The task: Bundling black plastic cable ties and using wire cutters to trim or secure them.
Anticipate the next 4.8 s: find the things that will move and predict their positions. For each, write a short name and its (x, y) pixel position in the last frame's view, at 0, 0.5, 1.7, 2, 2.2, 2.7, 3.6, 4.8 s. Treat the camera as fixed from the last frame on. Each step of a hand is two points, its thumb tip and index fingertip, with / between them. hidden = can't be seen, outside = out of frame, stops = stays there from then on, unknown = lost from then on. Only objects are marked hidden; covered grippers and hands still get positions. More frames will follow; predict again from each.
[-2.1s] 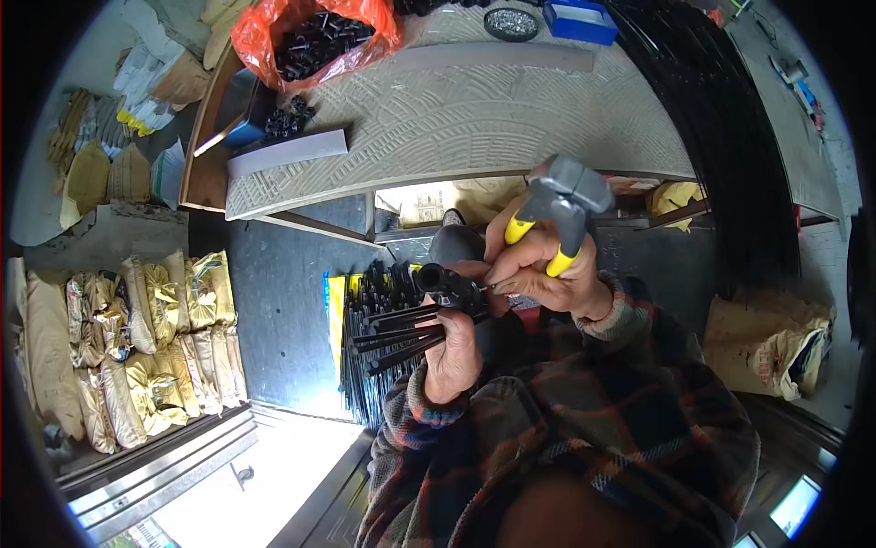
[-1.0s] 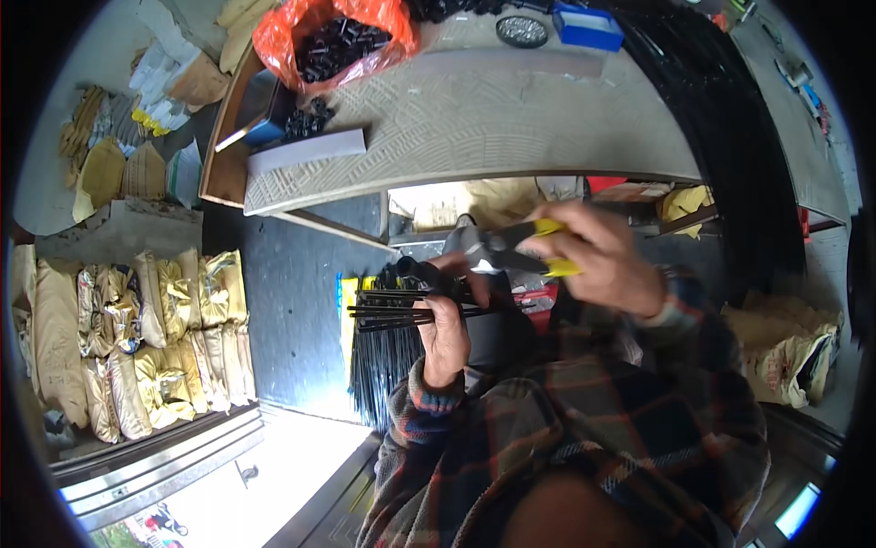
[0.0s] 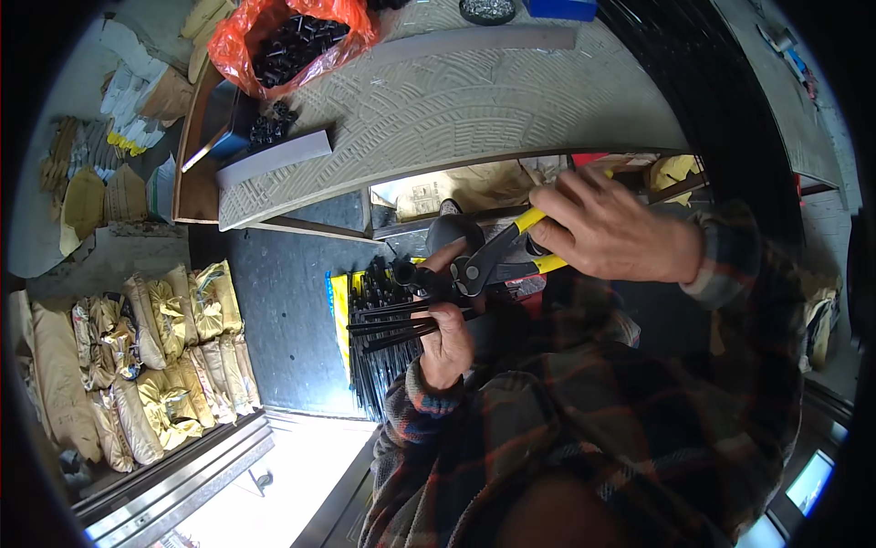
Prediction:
yellow-handled wire cutters: (509, 249) (540, 284) (541, 107) stops
bundle of black ribs with plastic hub: (411, 319) (414, 325) (419, 327) (403, 325) (371, 344) (542, 237) (471, 304) (410, 282)
left hand: (445, 307)/(460, 249) (419, 334)/(478, 278) (396, 342)/(414, 263) (375, 349)/(393, 266) (324, 380)/(332, 292) (379, 266)/(413, 246) (518, 327)/(484, 292) (432, 286)/(420, 266)
right hand: (557, 234)/(558, 215) (596, 299)/(569, 282) (697, 214)/(668, 202) (655, 296)/(618, 308) (672, 263)/(645, 291) (646, 240)/(618, 203) (473, 331)/(454, 289) (308, 121)/(300, 112)

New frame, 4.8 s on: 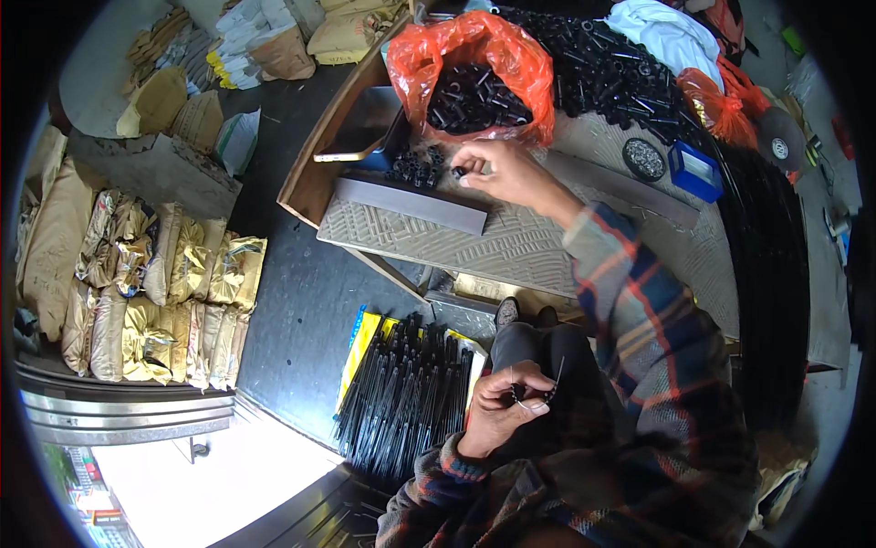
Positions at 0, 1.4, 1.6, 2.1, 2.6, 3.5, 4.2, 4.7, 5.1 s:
bundle of black ribs with plastic hub: (531, 396) (643, 360) (633, 359) (623, 355) (613, 392) (569, 438) (562, 405) (542, 433) (556, 436)
small black plastic cap: (458, 173) (665, 348) (662, 355) (649, 355) (613, 376) (569, 435) (552, 388) (534, 431) (562, 439)
left hand: (550, 406)/(546, 386) (661, 369)/(655, 349) (647, 369)/(640, 349) (626, 369)/(620, 333) (612, 395)/(605, 365) (566, 459)/(553, 426) (542, 404)/(536, 371) (551, 440)/(543, 398) (587, 452)/(580, 419)
right hand: (469, 186)/(464, 172) (666, 364)/(678, 349) (650, 371)/(668, 352) (647, 361)/(659, 355) (622, 402)/(620, 373) (580, 461)/(581, 427) (552, 409)/(573, 385) (552, 421)/(558, 412) (565, 427)/(567, 418)

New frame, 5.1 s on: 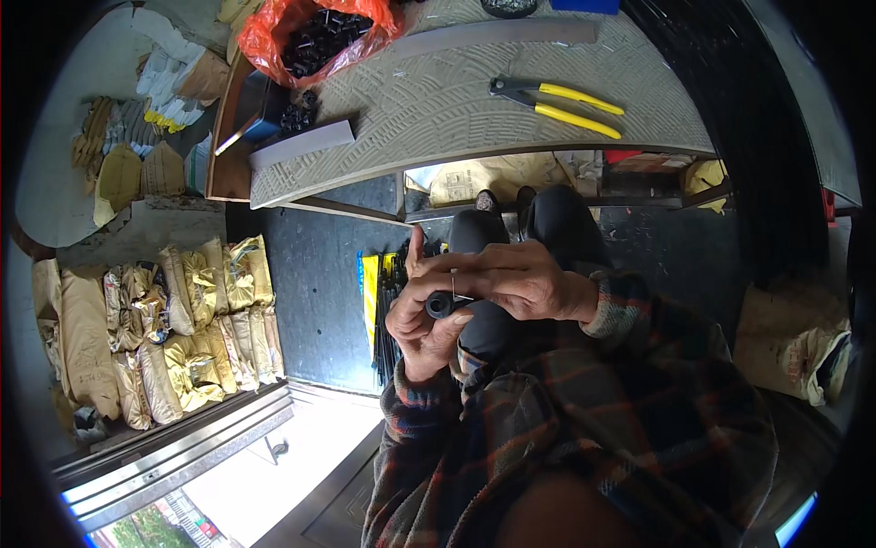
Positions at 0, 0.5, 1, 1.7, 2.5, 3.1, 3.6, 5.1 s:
yellow-handled wire cutters: (547, 101) (529, 98) (466, 222) (561, 320) (577, 316) (556, 289) (524, 266) (526, 198)
bundle of black ribs with plastic hub: (445, 304) (445, 283) (437, 289) (492, 336) (501, 329) (485, 313) (464, 276) (447, 270)
small black plastic cap: (438, 304) (430, 279) (427, 284) (484, 340) (495, 332) (479, 315) (457, 276) (441, 269)
left hand: (475, 315)/(462, 278) (427, 305)/(461, 269) (414, 310)/(452, 272) (509, 373)/(503, 283) (529, 371)/(534, 304) (522, 346)/(510, 281) (451, 295)/(466, 240) (414, 284)/(466, 249)
right hand: (474, 295)/(459, 282) (533, 106)/(553, 93) (498, 199)/(439, 194) (577, 336)/(570, 290) (613, 346)/(582, 293) (592, 311)/(565, 285) (526, 281)/(535, 268) (476, 264)/(479, 244)

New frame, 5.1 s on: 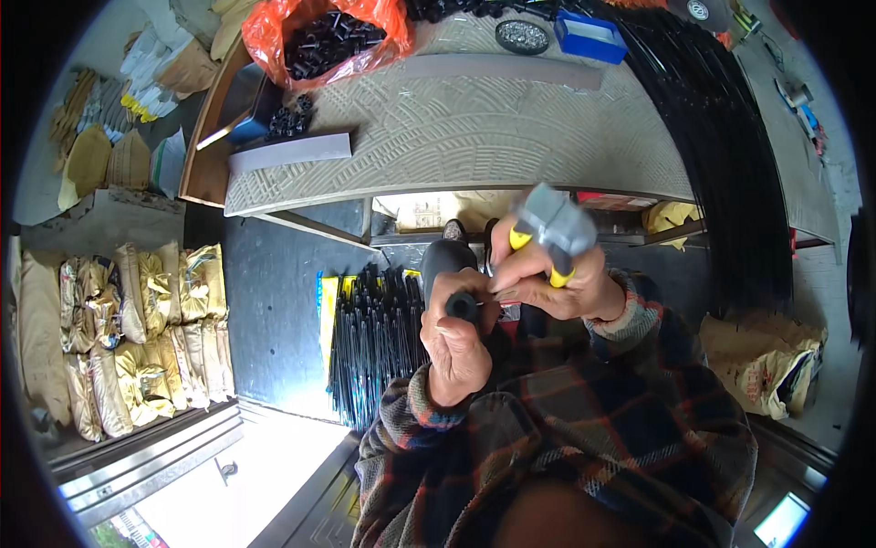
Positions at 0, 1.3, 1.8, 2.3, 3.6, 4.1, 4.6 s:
yellow-handled wire cutters: (547, 240) (515, 305) (522, 298) (554, 315) (580, 131) stops
bundle of black ribs with plastic hub: (468, 307) (439, 346) (444, 340) (467, 336) hidden hidden hidden
small black plastic cap: (461, 306) (432, 345) (437, 341) (460, 334) hidden hidden hidden
left hand: (442, 321)/(480, 285) (417, 376)/(453, 312) (436, 371)/(452, 291) (451, 358)/(492, 307) (392, 304)/(364, 246) (611, 228)/(622, 203) (694, 195)/(711, 141)
right hand: (498, 303)/(504, 283) (552, 285)/(526, 261) (563, 285)/(568, 274) (604, 338)/(586, 322) (689, 157)/(714, 144) (695, 123)/(702, 129) (761, 63)/(751, 78)

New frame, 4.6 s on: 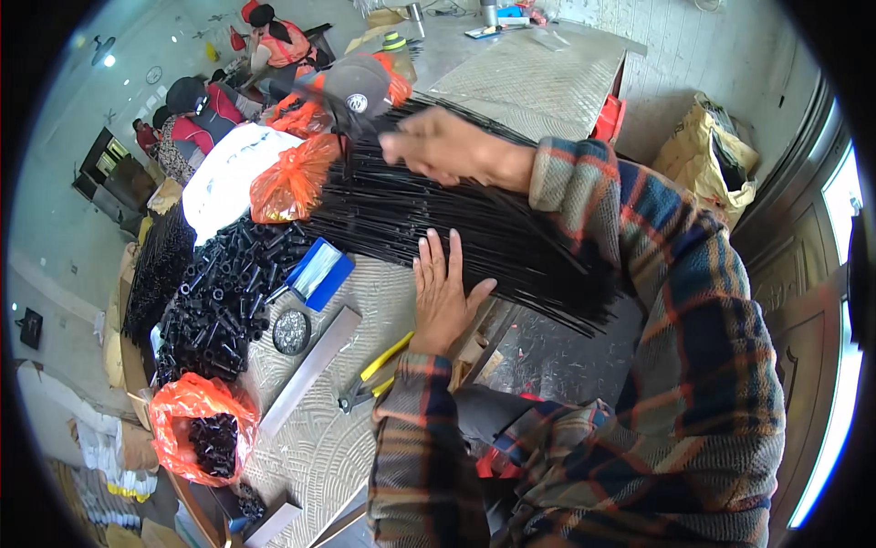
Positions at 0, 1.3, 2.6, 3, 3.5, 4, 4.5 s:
bundle of long black ribs: (376, 137) (304, 472) (298, 492) (322, 480) (309, 478) (326, 475) (321, 486)
single long black rib: hidden hidden hidden (437, 187) (383, 445) hidden hidden
left hand: (491, 286)/(451, 236) (246, 457)/(253, 414) (274, 489)/(263, 448) (301, 472)/(291, 426) (302, 468)/(297, 424) (306, 467)/(281, 425) (329, 498)/(306, 446)
right hand: (383, 144)/(398, 165) (400, 501)/(383, 491) (394, 269)/(405, 260) (433, 198)/(450, 194) (393, 452)/(410, 445) (469, 314)/(469, 299) (370, 484)/(381, 478)

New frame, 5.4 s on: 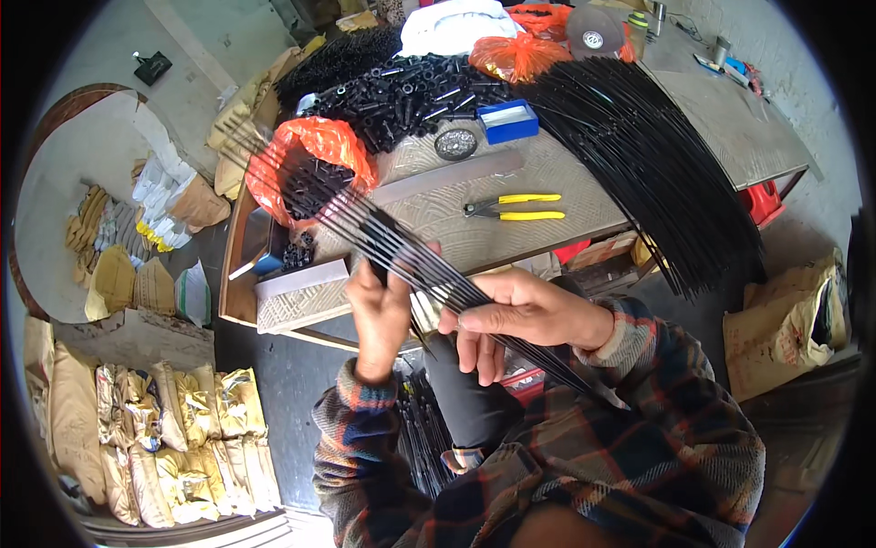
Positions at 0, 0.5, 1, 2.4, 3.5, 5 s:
bundle of long black ribs: (431, 274) (395, 261) (427, 271) (447, 267) stops
left hand: (410, 269)/(412, 255) (388, 173)/(394, 147) (464, 297)/(451, 238) (441, 268)/(450, 228) (441, 268)/(448, 228) (471, 286)/(447, 226)
right hand: (466, 320)/(444, 328) (455, 312)/(447, 315) (468, 325)/(465, 318) (450, 166)/(447, 165) (446, 163)/(439, 165) (496, 115)/(498, 117)

